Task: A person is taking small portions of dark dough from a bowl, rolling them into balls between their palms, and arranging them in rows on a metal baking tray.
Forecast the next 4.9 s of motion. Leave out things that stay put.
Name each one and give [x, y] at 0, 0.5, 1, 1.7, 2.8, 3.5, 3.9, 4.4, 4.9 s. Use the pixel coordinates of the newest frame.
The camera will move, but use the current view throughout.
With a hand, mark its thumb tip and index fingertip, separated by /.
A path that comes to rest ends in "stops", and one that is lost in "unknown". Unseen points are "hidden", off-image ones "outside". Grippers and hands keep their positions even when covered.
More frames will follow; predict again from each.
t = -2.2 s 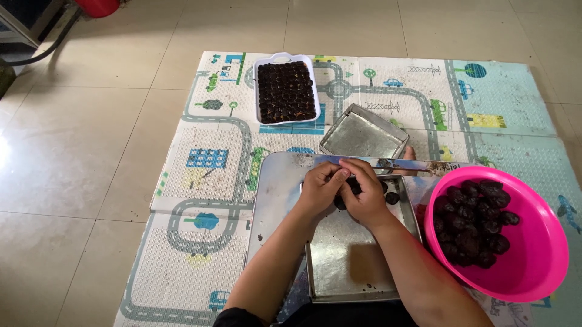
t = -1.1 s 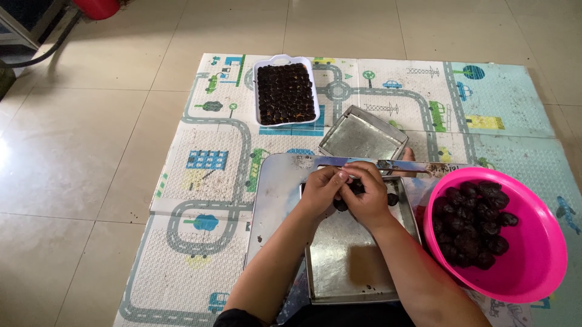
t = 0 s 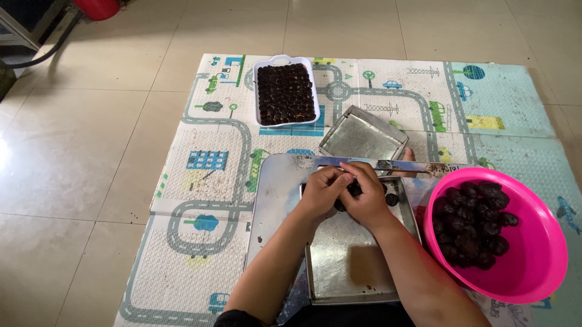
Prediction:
small piece of dark dough: [352, 184] [351, 183] [349, 173] stops
left hand: [349, 174]/[349, 182] [346, 172]/[349, 182] [340, 167]/[345, 162] [343, 170]/[345, 163] [341, 170]/[344, 167] [339, 167]/[342, 166] [340, 168]/[343, 165] stops
right hand: [340, 180]/[340, 163] [339, 180]/[341, 162] [342, 176]/[349, 160] [353, 171]/[355, 155] [354, 171]/[350, 165] [348, 175]/[348, 166] [349, 174]/[345, 172] [351, 173]/[348, 176] [354, 172]/[347, 173]

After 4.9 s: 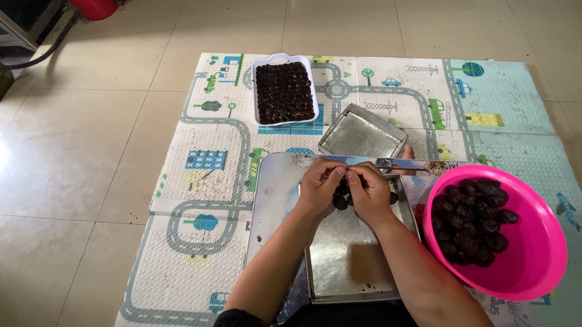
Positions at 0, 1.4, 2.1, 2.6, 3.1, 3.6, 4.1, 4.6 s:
right hand: [352, 170]/[345, 171] [346, 175]/[343, 176] [350, 171]/[341, 173] [345, 174]/[342, 171] [348, 171]/[344, 169] [348, 172]/[344, 174] [343, 176]/[341, 179] [345, 173]/[343, 184]

